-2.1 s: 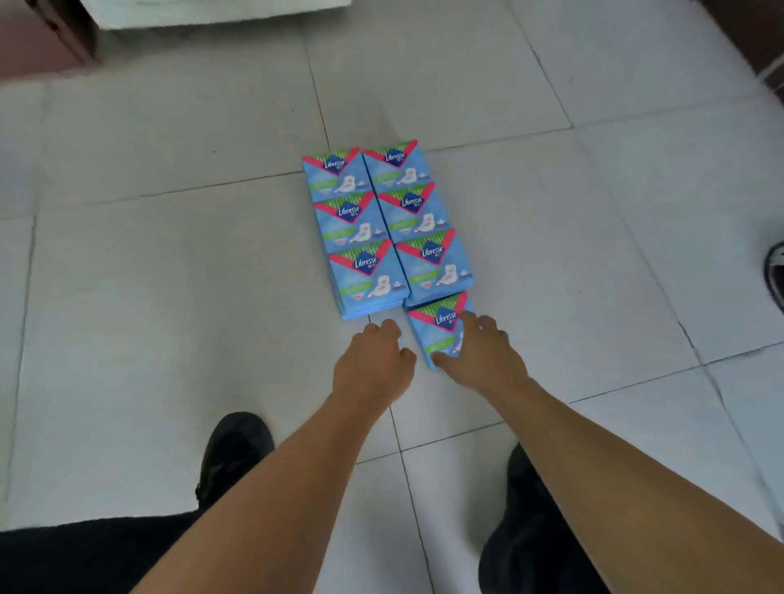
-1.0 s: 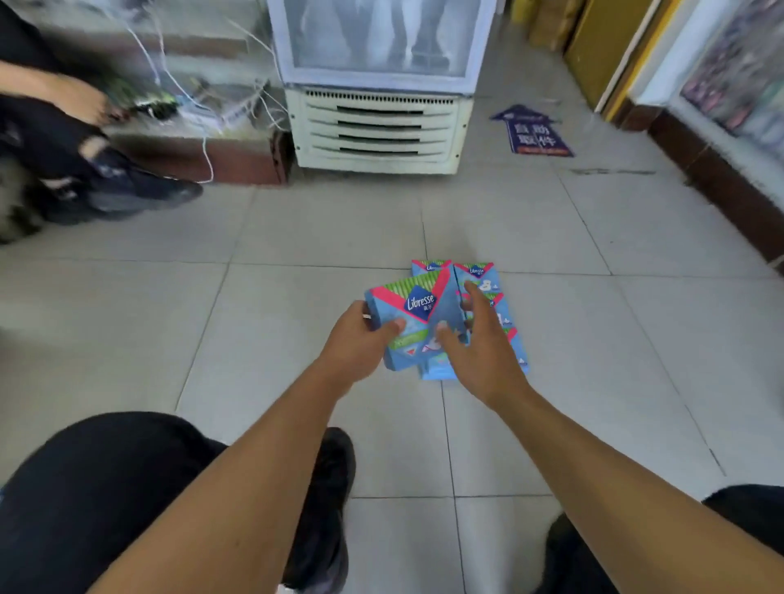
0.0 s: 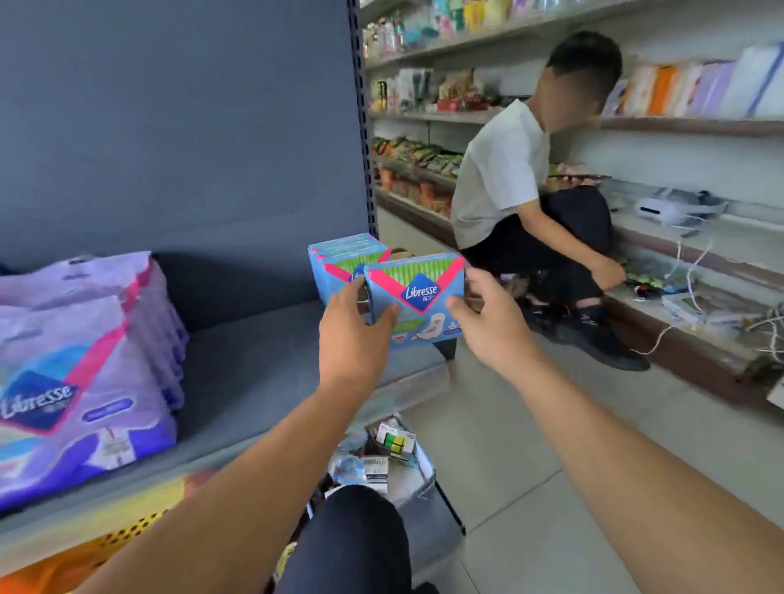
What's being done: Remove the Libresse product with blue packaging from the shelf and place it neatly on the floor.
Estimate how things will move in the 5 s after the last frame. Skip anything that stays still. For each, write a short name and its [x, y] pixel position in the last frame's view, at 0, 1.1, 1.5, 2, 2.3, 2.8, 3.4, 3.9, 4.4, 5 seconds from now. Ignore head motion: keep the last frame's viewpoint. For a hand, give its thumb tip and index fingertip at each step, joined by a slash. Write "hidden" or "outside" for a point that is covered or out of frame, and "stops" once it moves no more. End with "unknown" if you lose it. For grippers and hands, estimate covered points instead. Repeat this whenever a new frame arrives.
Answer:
blue Libresse pack: [418, 300] [366, 288] [366, 280] stops
blue Libresse pack: outside outside outside outside outside outside outside outside [564, 385] [376, 308]
left hand: [395, 305]/[377, 283] [352, 307]/[335, 293] [357, 296]/[342, 264] [759, 492]/[753, 460] outside outside outside outside [557, 390]/[521, 358] [356, 322]/[333, 294]
right hand: [452, 300]/[451, 276] [383, 286]/[384, 276] [414, 301]/[415, 280] outside outside outside outside outside [612, 423]/[620, 409] [399, 316]/[402, 299]

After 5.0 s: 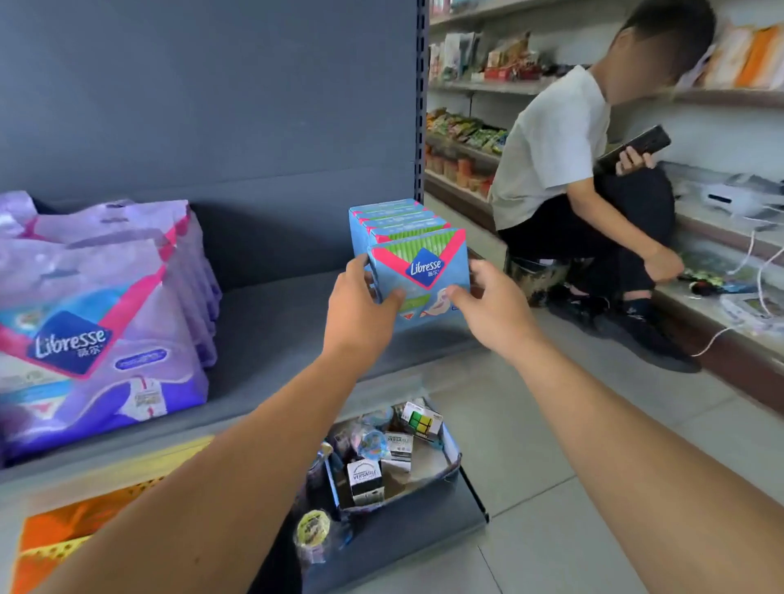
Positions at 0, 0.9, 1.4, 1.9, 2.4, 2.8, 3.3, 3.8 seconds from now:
blue Libresse pack: [421, 278] [415, 272] [412, 269] [414, 273] [413, 248] stops
left hand: [402, 290]/[378, 258] [397, 287]/[385, 274] [389, 289]/[377, 284] [407, 288]/[373, 253] [635, 395]/[617, 371] outside outside outside
right hand: [447, 288]/[451, 270] [437, 275]/[437, 262] [438, 273]/[437, 268] [459, 290]/[461, 268] [673, 417]/[660, 389] outside outside outside

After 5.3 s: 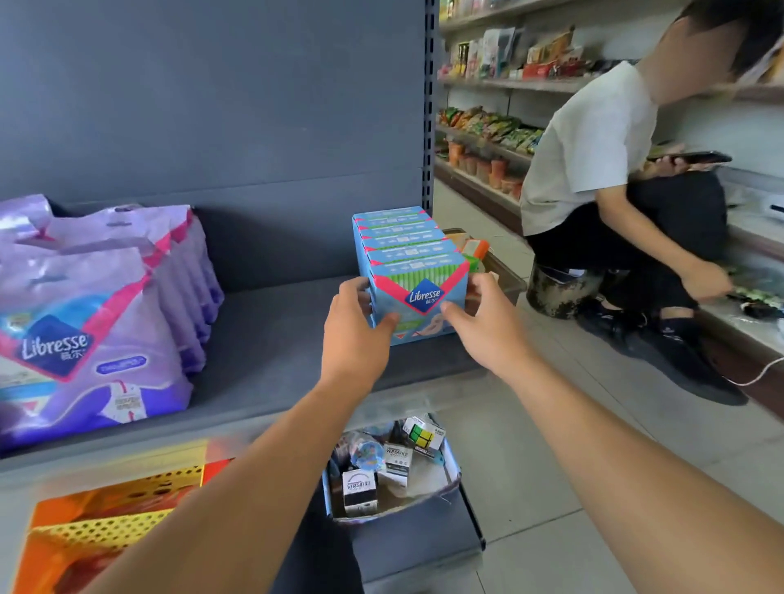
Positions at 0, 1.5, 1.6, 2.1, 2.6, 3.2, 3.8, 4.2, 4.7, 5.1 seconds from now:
left hand: [394, 313]/[373, 283] [389, 314]/[375, 301] [387, 314]/[350, 272] [701, 449]/[684, 404] outside outside outside outside outside outside
right hand: [443, 302]/[456, 285] [454, 310]/[456, 284] [462, 312]/[464, 285] [716, 473]/[722, 411] outside outside outside outside outside outside

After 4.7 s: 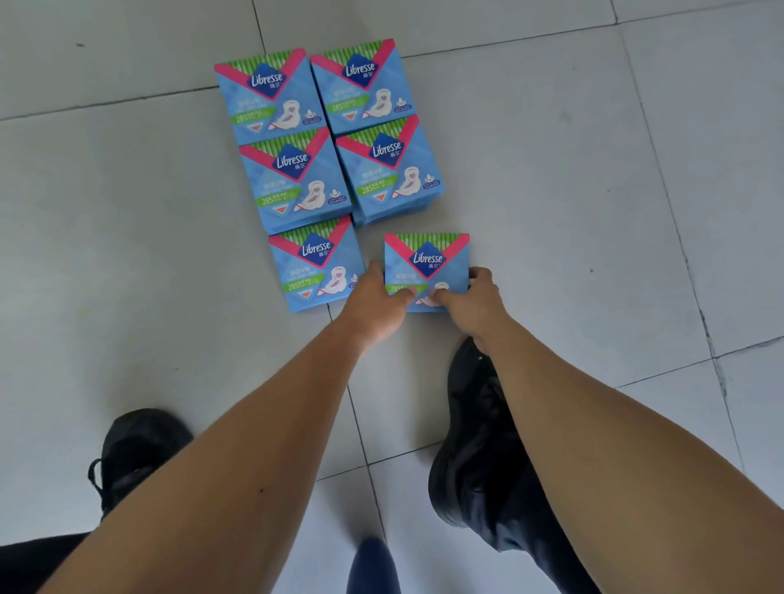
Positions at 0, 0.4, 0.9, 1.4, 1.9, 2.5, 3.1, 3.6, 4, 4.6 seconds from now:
blue Libresse pack: [426, 271] [418, 239] hidden hidden hidden hidden hidden hidden hidden hidden
left hand: [410, 286]/[398, 275] [385, 247]/[365, 232] unknown
right hand: [424, 290]/[456, 277] [444, 250]/[461, 240] unknown

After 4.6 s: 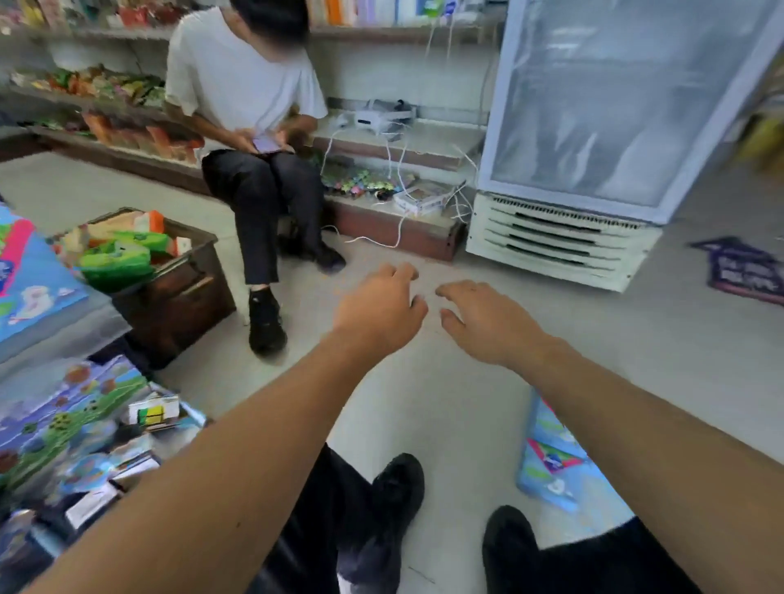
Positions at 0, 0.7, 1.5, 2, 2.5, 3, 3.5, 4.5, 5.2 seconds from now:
blue Libresse pack: [551, 472] [551, 472] [554, 455] [509, 316] [319, 237] [2, 262] outside [1, 293] outside
left hand: [421, 289]/[412, 268] [543, 447]/[533, 438] [537, 448]/[526, 444] [483, 307]/[477, 296] [285, 237]/[258, 212] outside outside [18, 314]/outside [245, 284]/[225, 249]
right hand: [443, 308]/[436, 286] [594, 479]/[601, 475] [574, 460]/[583, 467] [531, 318]/[545, 313] [348, 237]/[357, 228] [65, 250]/[77, 228] [54, 278]/[70, 259] [19, 280]/[35, 252] [258, 292]/[256, 261]

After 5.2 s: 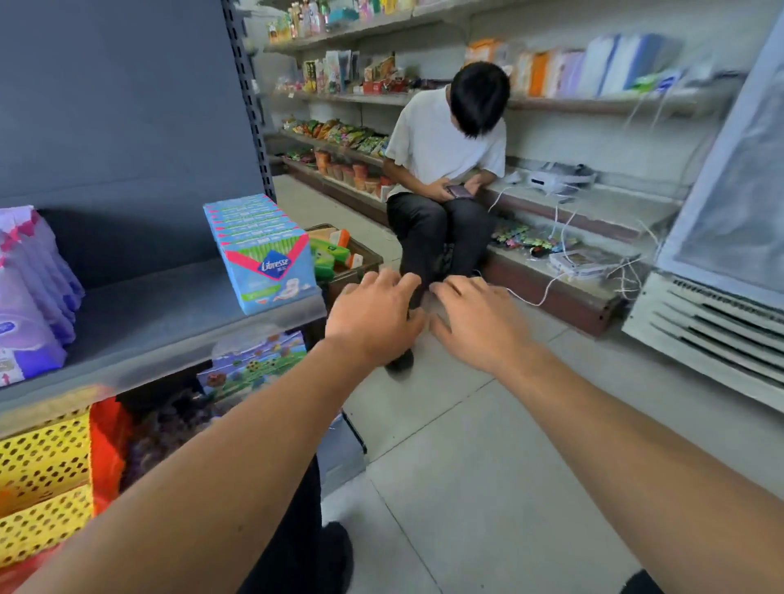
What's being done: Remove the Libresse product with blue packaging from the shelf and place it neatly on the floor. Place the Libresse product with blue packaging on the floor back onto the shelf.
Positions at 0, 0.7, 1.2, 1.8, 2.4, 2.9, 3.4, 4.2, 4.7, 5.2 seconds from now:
blue Libresse pack: outside outside outside outside [644, 404] [429, 287] [211, 262] [181, 250] [186, 239] [178, 233]
left hand: [425, 304]/[416, 274] [725, 521]/[716, 503] outside/[741, 587] outside/[760, 591] [623, 400]/[616, 388] [409, 290]/[392, 271] [179, 270]/[153, 245] [157, 262]/[138, 251] [167, 252]/[142, 234] [162, 244]/[147, 233]
right hand: [430, 312]/[433, 288] outside outside outside [692, 407]/[729, 394] [461, 288]/[464, 265] [242, 261]/[251, 228] [213, 218]/[218, 218] [212, 201]/[216, 202] [214, 207]/[220, 209]

